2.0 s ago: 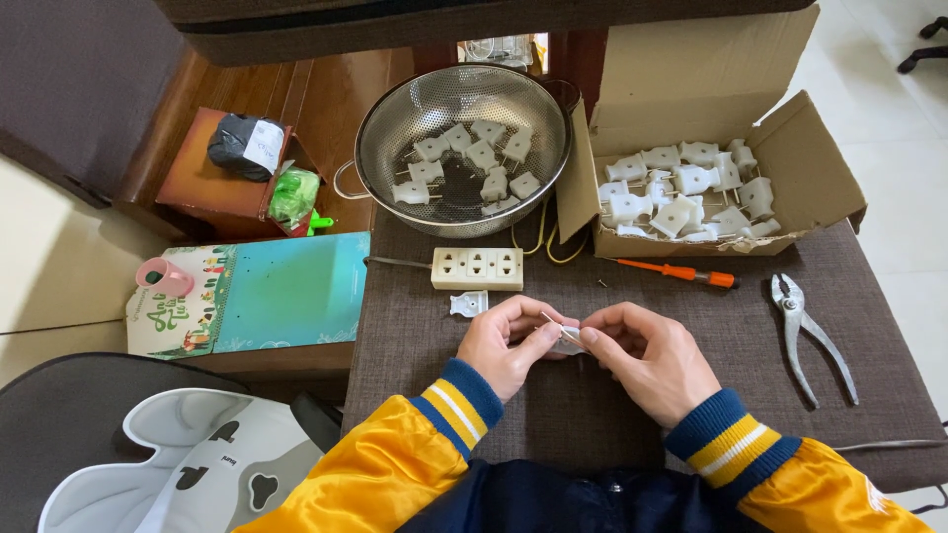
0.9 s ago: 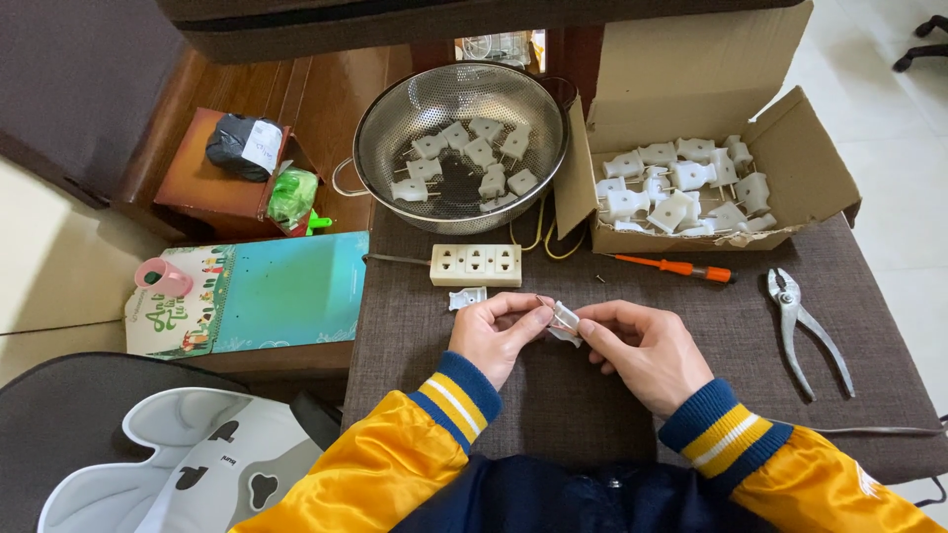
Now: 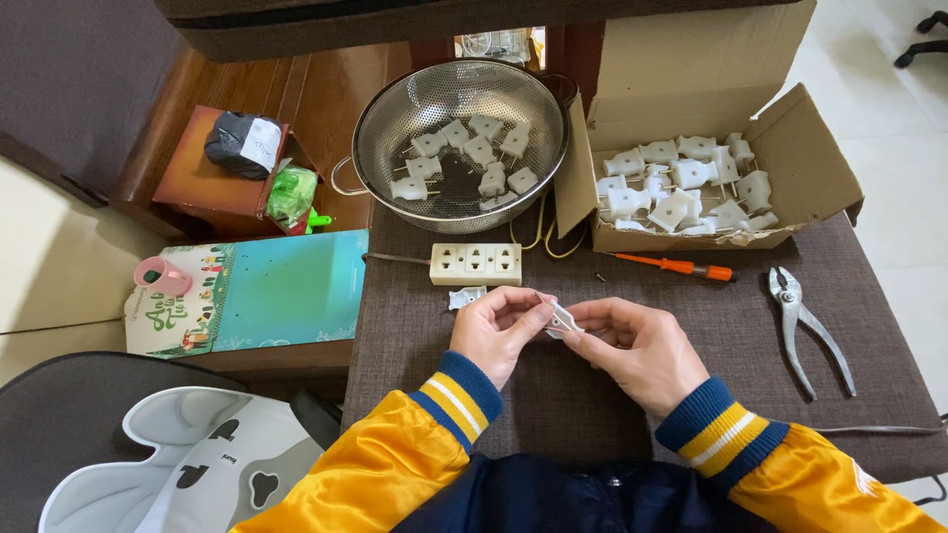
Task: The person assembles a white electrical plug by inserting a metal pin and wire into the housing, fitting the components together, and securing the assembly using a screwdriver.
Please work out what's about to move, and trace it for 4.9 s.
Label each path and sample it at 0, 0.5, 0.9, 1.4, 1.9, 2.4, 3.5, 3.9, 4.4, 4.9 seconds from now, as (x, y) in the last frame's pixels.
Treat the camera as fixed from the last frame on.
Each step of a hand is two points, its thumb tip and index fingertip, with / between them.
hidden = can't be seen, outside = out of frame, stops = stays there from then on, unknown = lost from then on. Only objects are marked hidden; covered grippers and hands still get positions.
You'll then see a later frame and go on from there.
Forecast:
white plug housing with metal pins and gray cord: (560, 321) (560, 324) (561, 327) (567, 341) (568, 342) (579, 323) (576, 320) (577, 320) (574, 322) (573, 327)
left hand: (562, 308)/(554, 297) (561, 309)/(550, 294) (564, 313)/(554, 303) (568, 320)/(557, 306) (565, 319)/(564, 306) (573, 327)/(564, 309) (562, 313)/(560, 304) (565, 319)/(561, 304) (555, 310)/(560, 302) (557, 313)/(558, 296)
right hand: (566, 338)/(568, 315) (567, 332)/(565, 312) (571, 338)/(568, 314) (570, 331)/(569, 330) (572, 330)/(571, 336) (582, 306)/(579, 311) (576, 304)/(576, 309) (581, 303)/(578, 308) (574, 308)/(574, 309) (572, 312)/(572, 314)

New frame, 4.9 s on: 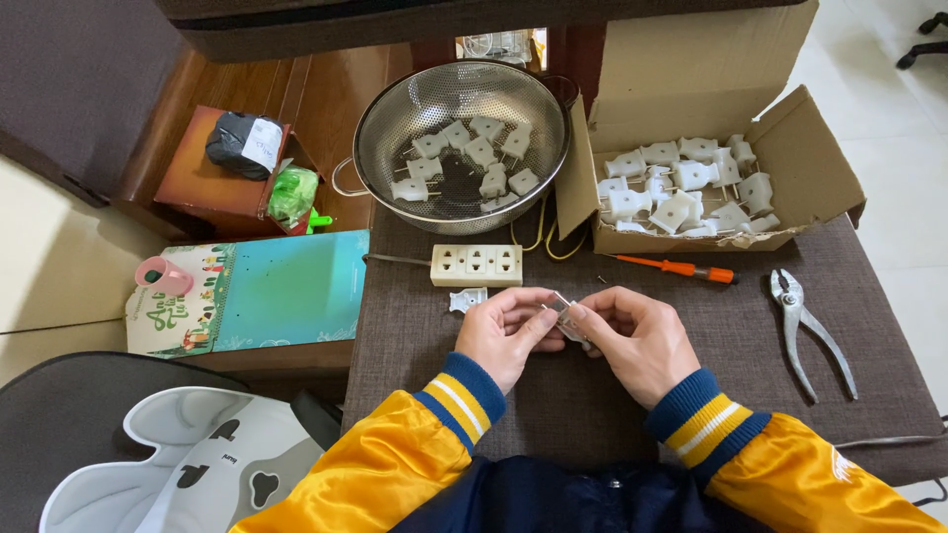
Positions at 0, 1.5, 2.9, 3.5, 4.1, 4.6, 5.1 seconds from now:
left hand: (556, 313)/(558, 296) (568, 326)/(563, 298) (567, 325)/(565, 296) (566, 327)/(564, 296) (567, 325)/(564, 297) (566, 325)/(564, 302) (569, 320)/(566, 314)

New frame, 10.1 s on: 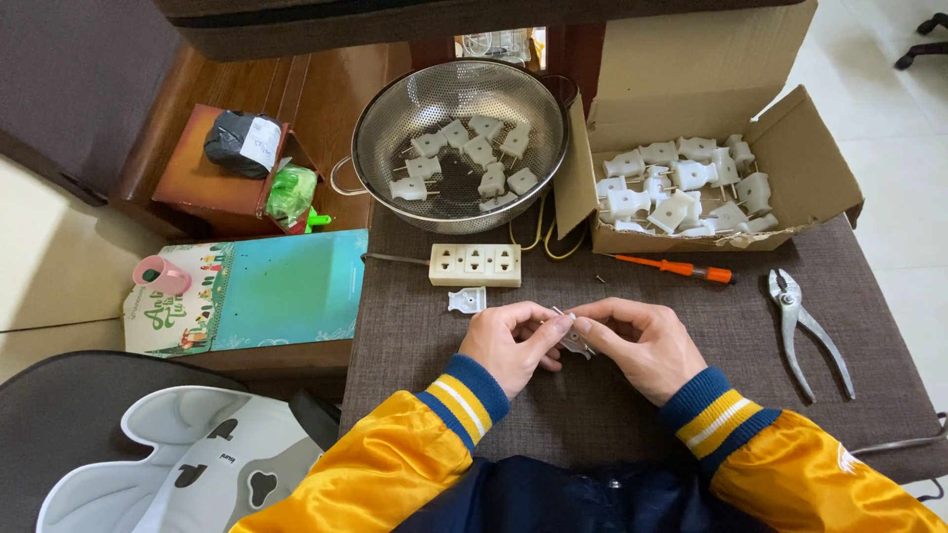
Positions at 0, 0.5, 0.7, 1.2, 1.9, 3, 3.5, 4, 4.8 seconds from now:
white plug housing with metal pins and gray cord: (572, 339) (572, 339) (572, 340) (572, 340) (572, 340) (563, 322) (563, 323) (566, 327) (541, 357)
left hand: (573, 322)/(570, 326) (573, 324)/(569, 327) (573, 324)/(569, 327) (574, 324)/(572, 327) (576, 323)/(571, 327) (562, 310)/(561, 318) (563, 312)/(561, 320) (566, 315)/(563, 322) (536, 352)/(530, 354)
right hand: (576, 322)/(566, 313) (576, 321)/(566, 311) (576, 320)/(565, 311) (575, 320)/(565, 311) (573, 322)/(565, 311) (572, 338)/(565, 321) (573, 336)/(564, 325) (575, 331)/(569, 332) (581, 323)/(569, 322)

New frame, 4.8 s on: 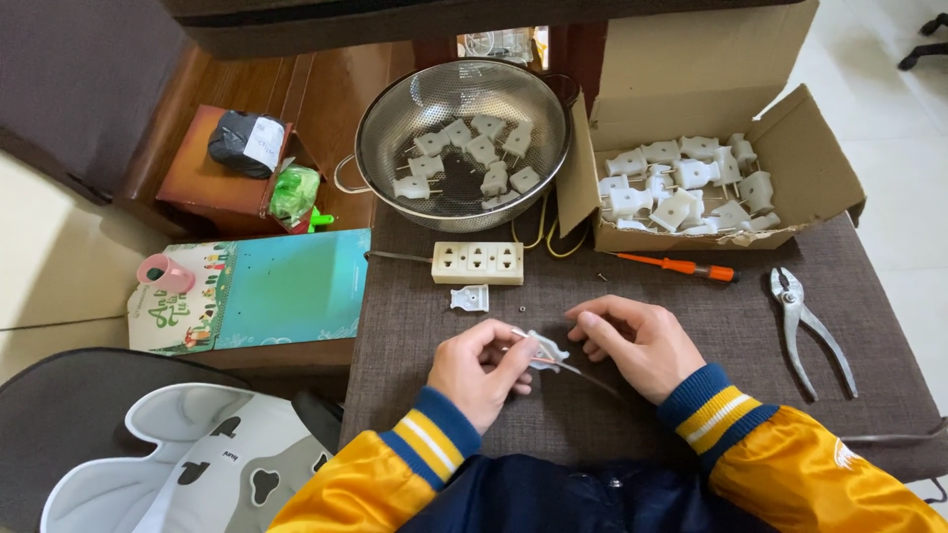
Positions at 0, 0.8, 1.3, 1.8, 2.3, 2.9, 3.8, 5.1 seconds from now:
white plug housing with metal pins and gray cord: (544, 351) (531, 366) (530, 363) (532, 362) (530, 353) (539, 338) stops
white plastic plug cover: (470, 298) (461, 301) (499, 303) (622, 263) (635, 314) (643, 324) (547, 333) (544, 328)
left hand: (539, 346)/(533, 348) (525, 355)/(515, 361) (524, 354)/(517, 364) (526, 354)/(520, 361) (523, 342)/(520, 352) (531, 327)/(531, 339) (531, 319)/(536, 332) (526, 311)/(534, 335)
right hand: (584, 317)/(572, 317) (486, 322)/(464, 302) (510, 311)/(503, 300) (619, 278)/(632, 267) (639, 318)/(655, 311) (632, 341)/(628, 309) (544, 348)/(541, 318) (541, 343)/(534, 310)

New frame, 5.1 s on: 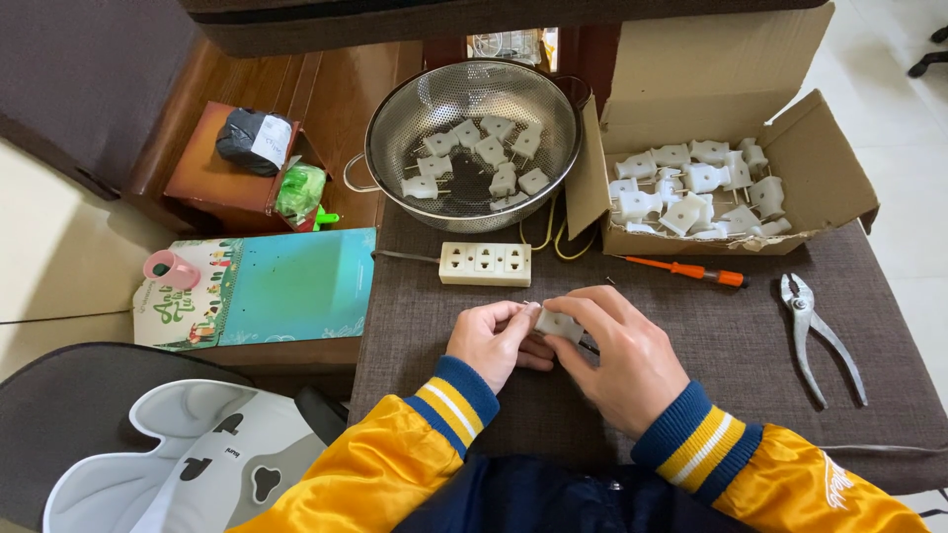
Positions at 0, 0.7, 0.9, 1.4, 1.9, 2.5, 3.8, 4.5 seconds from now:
left hand: (539, 306)/(547, 330) (540, 304)/(552, 324) (537, 301)/(547, 321) (554, 320)/(548, 313) (551, 319)/(542, 311) (573, 334)/(556, 329) stops
right hand: (555, 338)/(549, 305) (555, 340)/(551, 308) (550, 340)/(548, 308) (556, 334)/(552, 300) (565, 328)/(563, 320) (569, 336)/(562, 331) (573, 330)/(559, 328) (571, 328)/(559, 325)

